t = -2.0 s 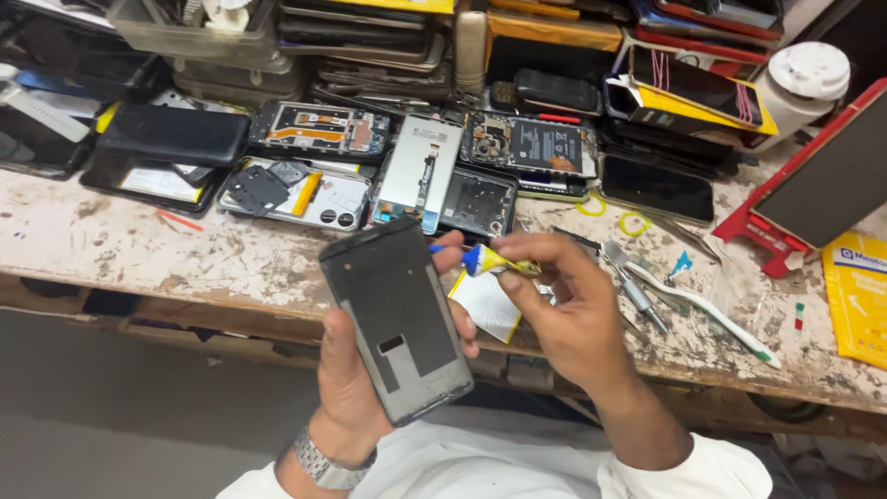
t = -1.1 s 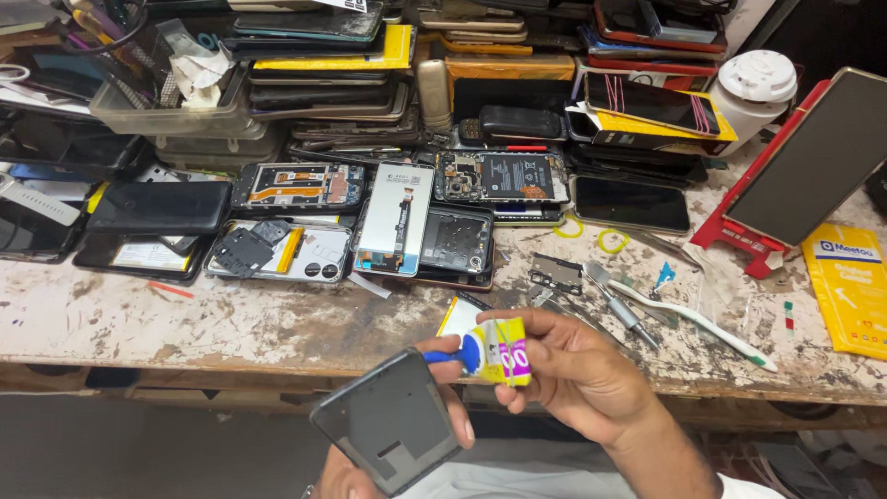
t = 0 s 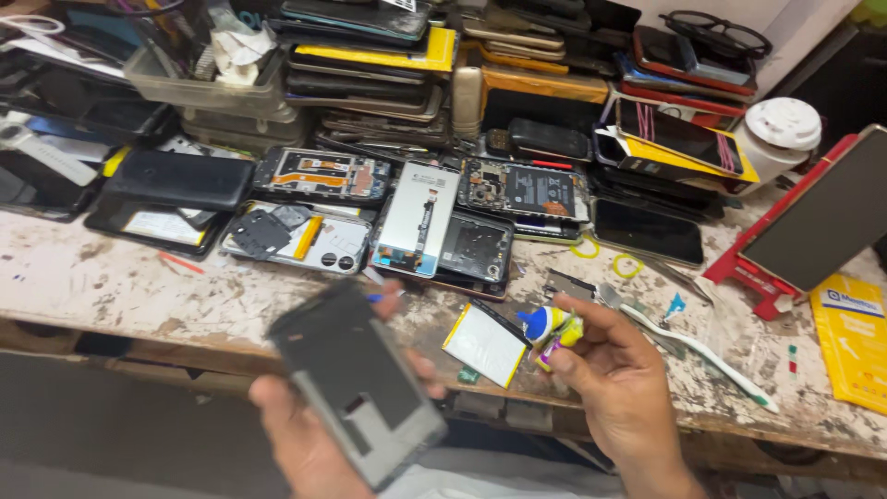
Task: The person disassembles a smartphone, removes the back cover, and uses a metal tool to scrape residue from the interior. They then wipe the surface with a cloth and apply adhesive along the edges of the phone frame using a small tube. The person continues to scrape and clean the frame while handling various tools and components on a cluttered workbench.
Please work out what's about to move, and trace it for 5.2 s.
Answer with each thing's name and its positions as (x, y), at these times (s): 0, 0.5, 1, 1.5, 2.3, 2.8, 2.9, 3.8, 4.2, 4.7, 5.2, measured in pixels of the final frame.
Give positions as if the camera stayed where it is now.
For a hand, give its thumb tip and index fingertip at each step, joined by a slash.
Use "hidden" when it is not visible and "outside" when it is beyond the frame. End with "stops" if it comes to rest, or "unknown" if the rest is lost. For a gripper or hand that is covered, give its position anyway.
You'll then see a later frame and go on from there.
black smartphone frame: (356, 384) (460, 419) (482, 424) stops
yellow glue tube with blue nozzle: (552, 328) (563, 329) (495, 359) (482, 363) (475, 373) (476, 375) (475, 377) (476, 379) (479, 374) (487, 370) (492, 365)
left hand: (254, 384)/(357, 293) (393, 357)/(482, 327) (424, 375)/(487, 358) (433, 380)/(482, 362) (429, 382)/(477, 362) (429, 383)/(479, 363) (429, 383)/(480, 362) (429, 385)/(479, 363) (425, 388)/(474, 363) (421, 389)/(473, 364) (419, 388)/(464, 364)
right hand: (559, 357)/(566, 306) (569, 352)/(572, 303) (502, 382)/(507, 338) (490, 384)/(493, 346) (485, 391)/(489, 353) (488, 392)/(490, 356) (486, 395)/(489, 361) (482, 390)/(488, 366) (485, 387)/(491, 360) (495, 385)/(498, 355) (504, 381)/(505, 351)

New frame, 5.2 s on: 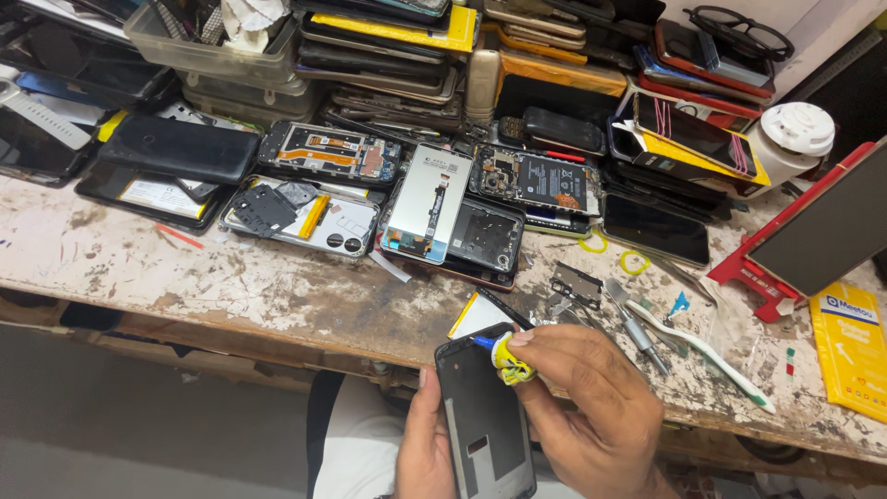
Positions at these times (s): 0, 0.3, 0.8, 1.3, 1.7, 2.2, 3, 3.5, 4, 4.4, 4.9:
yellow glue tube with blue nozzle: (507, 356) (514, 352) (530, 346) (539, 343) (550, 334) (647, 302) (571, 364) (548, 389) (520, 414) (513, 416) (511, 417)
left hand: (423, 375)/(469, 354) (416, 372)/(484, 355) (410, 370)/(502, 350) (403, 370)/(492, 342) (401, 368)/(482, 331) (404, 350)/(500, 330) (437, 365)/(510, 361) (434, 363)/(499, 353) (437, 372)/(483, 354) stops
right hand: (517, 372)/(523, 343) (523, 370)/(531, 341) (541, 366)/(545, 338) (547, 360)/(556, 332) (562, 354)/(573, 326) (643, 326)/(656, 305) (551, 382)/(586, 351) (536, 402)/(567, 363) (506, 420)/(532, 391) (499, 424)/(525, 396) (499, 430)/(527, 397)

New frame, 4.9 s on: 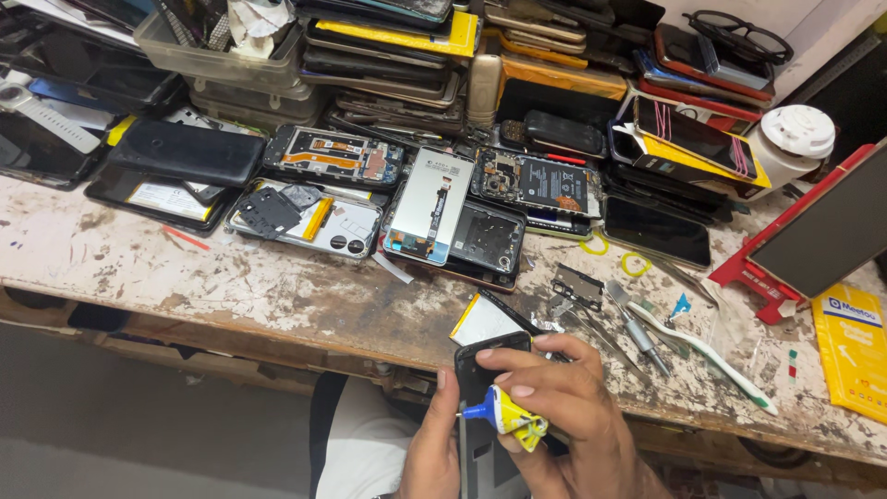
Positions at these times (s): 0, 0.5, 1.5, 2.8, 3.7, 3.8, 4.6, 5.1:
black smartphone frame: (496, 423) (490, 421) (501, 424) (496, 419) (493, 426) (492, 424) (482, 418) (475, 412)
yellow glue tube with blue nozzle: (511, 416) (526, 440) (583, 444) (499, 347) (485, 364) (484, 365) (473, 380) (466, 393)
left hand: (438, 377)/(485, 359) (431, 361)/(488, 350) (450, 391)/(502, 366) (441, 354)/(501, 349) (432, 359)/(501, 348) (431, 358)/(502, 347) (420, 353)/(491, 339) (412, 343)/(494, 326)
right hand: (500, 430)/(526, 396) (519, 458)/(537, 409) (592, 446)/(581, 398) (498, 364)/(516, 328) (488, 381)/(497, 346) (487, 383)/(496, 348) (477, 396)/(486, 365) (478, 409)/(481, 374)

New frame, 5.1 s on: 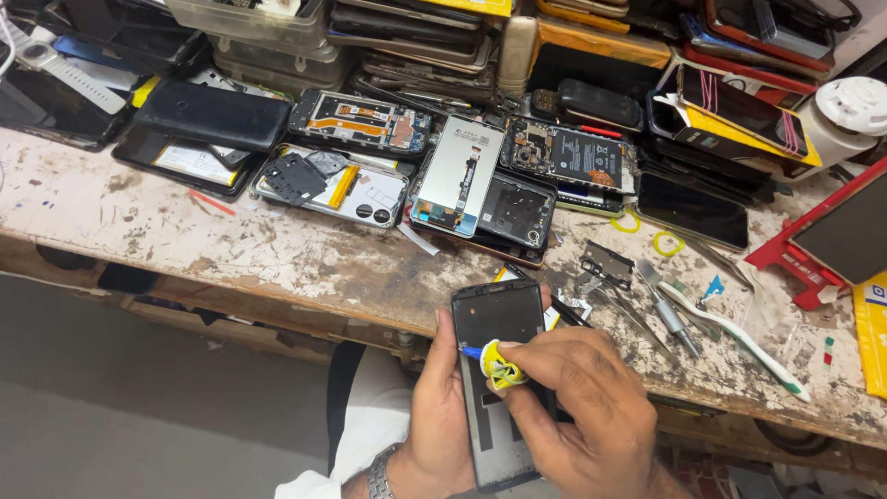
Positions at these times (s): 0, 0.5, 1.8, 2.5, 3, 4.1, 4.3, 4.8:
black smartphone frame: (503, 384) (495, 372) (473, 336) (462, 308) (444, 303) (432, 306) stops
yellow glue tube with blue nozzle: (498, 365) (489, 377) (486, 415) (489, 426) (523, 444) (538, 414) (546, 406) (561, 385)
left hand: (441, 314)/(525, 300) (428, 303)/(517, 286) (395, 273)/(497, 252) (381, 254)/(482, 229) (348, 261)/(454, 212) (322, 281)/(441, 205) (318, 284)/(441, 208) (317, 288)/(441, 214)
right hand: (508, 382)/(515, 346) (505, 393)/(505, 362) (500, 428)/(501, 400) (499, 439)/(501, 410) (526, 447)/(530, 419) (543, 425)/(554, 397) (555, 421)/(563, 387) (569, 401)/(578, 370)

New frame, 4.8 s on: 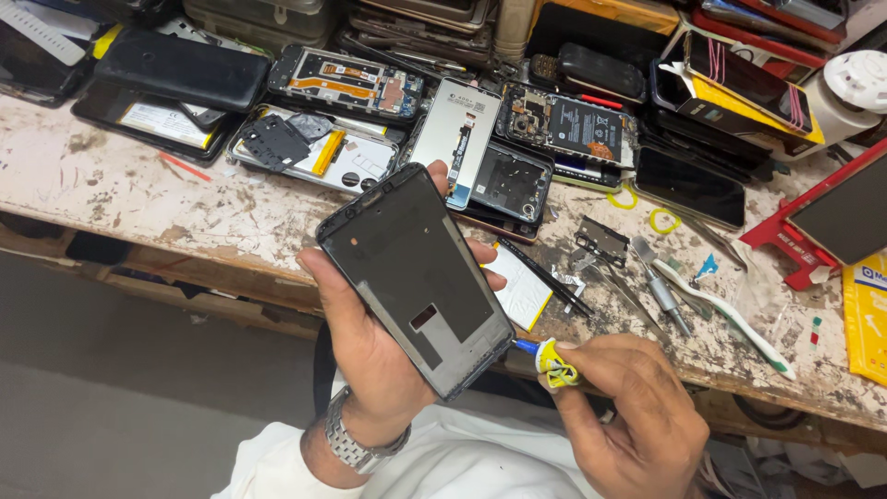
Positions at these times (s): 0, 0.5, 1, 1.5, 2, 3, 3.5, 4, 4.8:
black smartphone frame: (416, 281) (441, 308) (488, 359) (492, 355) (527, 357) (520, 351) (512, 344) (501, 329) (486, 316)
yellow glue tube with blue nozzle: (552, 362) (587, 338) (567, 271) (563, 270) (567, 271) (561, 284) (563, 292) (562, 300) (563, 315)
left hand: (296, 257)/(432, 181) (333, 262)/(466, 208) (410, 285)/(524, 274) (426, 299)/(517, 289) (473, 325)/(513, 273) (465, 313)/(501, 254) (450, 304)/(496, 242) (436, 293)/(485, 231) (411, 279)/(469, 219)
right hand: (559, 378)/(570, 347) (574, 344)/(604, 315) (575, 294)/(590, 260) (568, 290)/(583, 256) (574, 294)/(589, 258) (565, 303)/(584, 273) (558, 310)/(582, 280) (560, 318)/(584, 286) (560, 333)/(582, 304)

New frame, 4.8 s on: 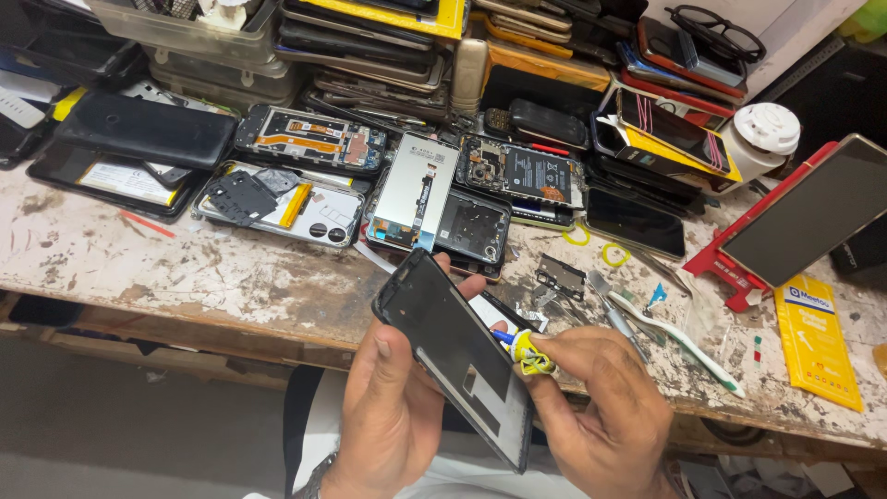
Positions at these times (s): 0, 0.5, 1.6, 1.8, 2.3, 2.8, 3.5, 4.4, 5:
black smartphone frame: (455, 359) (436, 350) (407, 342) (406, 344) (417, 413) (433, 415) (440, 416) (445, 412) (449, 426)
yellow glue tube with blue nozzle: (528, 352) (523, 362) (535, 390) (538, 397) (539, 360) (525, 370) (523, 371) (530, 367) (519, 369)
small blue glue cap: hidden hidden hidden hidden (447, 324) (464, 327) (468, 326) (474, 323) (466, 338)
left hand: (380, 329)/(435, 266) (343, 317)/(416, 264) (307, 321)/(377, 255) (306, 327)/(376, 258) (324, 352)/(442, 325) (345, 356)/(465, 330) (351, 354)/(473, 328) (350, 356)/(474, 324) (396, 379)/(475, 330)
right hand: (527, 370)/(544, 341) (529, 380)/(541, 349) (545, 412)/(553, 378) (550, 416)/(559, 384) (536, 391)/(552, 349) (523, 398)/(539, 358) (525, 399)/(540, 357) (527, 396)/(544, 355) (517, 396)/(527, 359)

